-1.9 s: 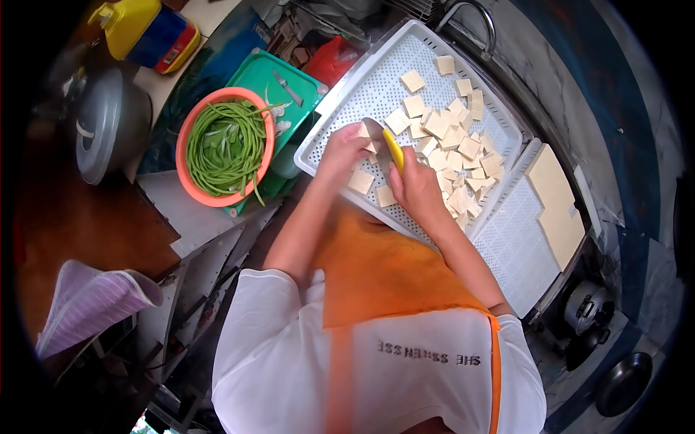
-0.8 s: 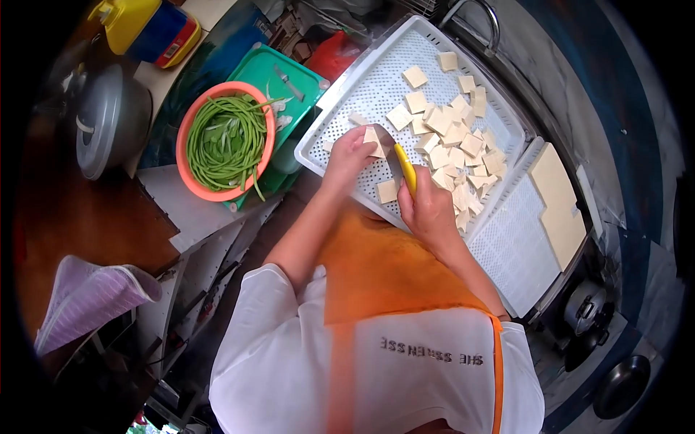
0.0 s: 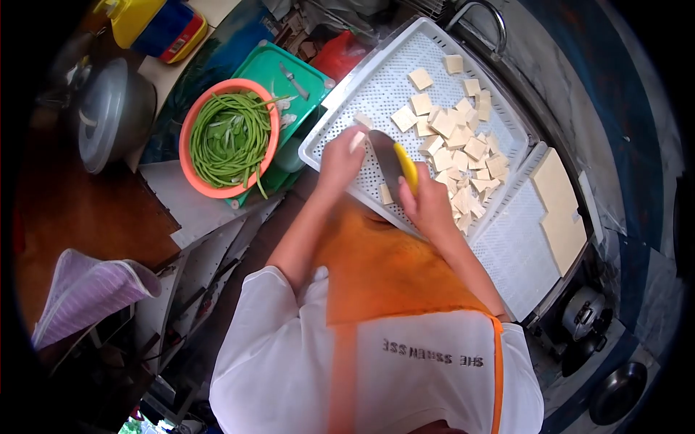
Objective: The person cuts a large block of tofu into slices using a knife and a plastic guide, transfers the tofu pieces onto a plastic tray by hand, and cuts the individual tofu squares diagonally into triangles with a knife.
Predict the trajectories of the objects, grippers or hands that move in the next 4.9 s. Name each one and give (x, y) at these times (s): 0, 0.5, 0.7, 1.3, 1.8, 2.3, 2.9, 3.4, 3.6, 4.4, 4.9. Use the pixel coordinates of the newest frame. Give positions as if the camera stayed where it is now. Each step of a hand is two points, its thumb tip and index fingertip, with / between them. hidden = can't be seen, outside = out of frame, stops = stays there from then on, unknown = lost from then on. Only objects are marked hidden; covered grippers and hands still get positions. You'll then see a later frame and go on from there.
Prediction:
yellow-handled knife: (393, 163) (443, 167) (441, 171) (407, 166) (399, 163) (472, 173) (477, 187) (428, 171) (428, 170) (415, 184) (453, 190)
tofu square: (387, 194) (403, 200) (397, 178) (388, 152) (383, 153) hidden hidden hidden hidden hidden hidden
tofu square: hidden hidden hidden hidden hidden hidden (428, 188) (400, 149) (401, 150) (380, 161) hidden
left hand: (362, 147)/(363, 128) (397, 205)/(401, 188) (394, 183)/(395, 167) (388, 153)/(392, 139) (386, 158)/(388, 145) (402, 153)/(408, 139) (422, 187)/(426, 182) (403, 151)/(407, 136) (403, 153)/(409, 137) (382, 168)/(389, 152) (403, 124)/(406, 112)
right hand: (402, 180)/(411, 171) (447, 181)/(458, 175) (444, 188)/(456, 181) (414, 194)/(422, 187) (406, 189)/(413, 180) (476, 185)/(487, 182) (477, 199)/(488, 197) (433, 198)/(442, 188) (432, 198)/(441, 189) (424, 200)/(435, 190) (458, 202)/(469, 197)

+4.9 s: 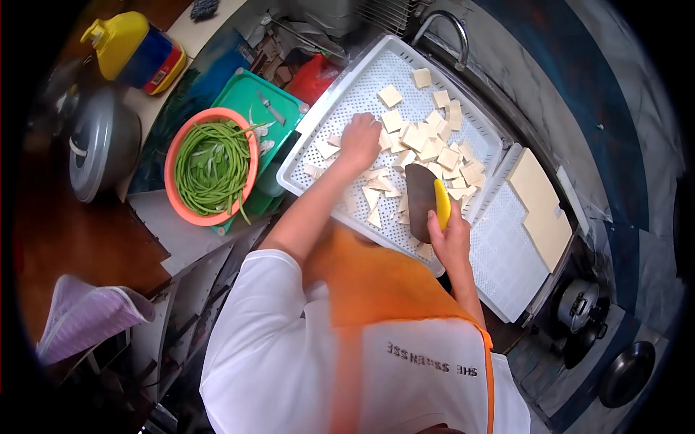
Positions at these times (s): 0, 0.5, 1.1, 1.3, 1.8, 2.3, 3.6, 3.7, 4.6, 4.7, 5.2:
yellow-handled knife: (426, 202) (416, 178) (392, 181) (393, 182) (382, 179) (415, 200) (401, 174) (397, 171) (422, 193) (436, 189) (401, 141)
tofu square: (378, 147) (379, 159) (371, 164) (374, 164) (369, 167) hidden hidden hidden hidden hidden hidden
tofu square: hidden hidden (396, 142) (396, 142) (396, 142) (397, 141) (384, 156) (381, 154) hidden hidden hidden
tofu square: hidden hidden (414, 137) (414, 137) (414, 137) (414, 137) (414, 137) (414, 137) (390, 134) (387, 134) (373, 132)
left hand: (375, 142)/(377, 130) (381, 164)/(381, 149) (375, 166)/(378, 149) (377, 169)/(383, 153) (374, 171)/(380, 156) (389, 154)/(382, 145) (383, 159)/(390, 145) (383, 158)/(390, 144) (413, 139)/(416, 128) (411, 146)/(416, 135) (372, 132)/(378, 122)
right hand: (432, 212)/(442, 206) (421, 201)/(430, 192) (400, 208)/(406, 197) (401, 208)/(408, 199) (390, 208)/(395, 196) (421, 214)/(430, 205) (407, 201)/(414, 192) (402, 199)/(411, 191) (423, 205)/(434, 203) (436, 202)/(447, 199) (404, 166)/(413, 156)

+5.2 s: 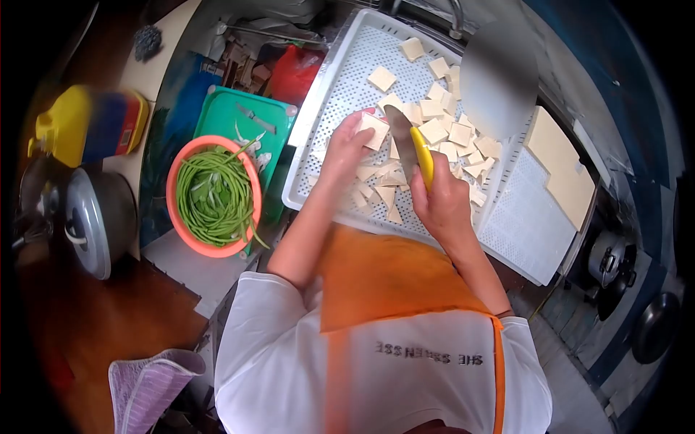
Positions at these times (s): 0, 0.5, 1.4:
yellow-handled knife: (408, 144) (385, 150) (418, 180)
left hand: (372, 131)/(376, 116) (370, 136)/(378, 116) (379, 77)/(388, 64)
right hand: (417, 173)/(425, 162) (396, 178)/(402, 166) (428, 195)/(436, 182)

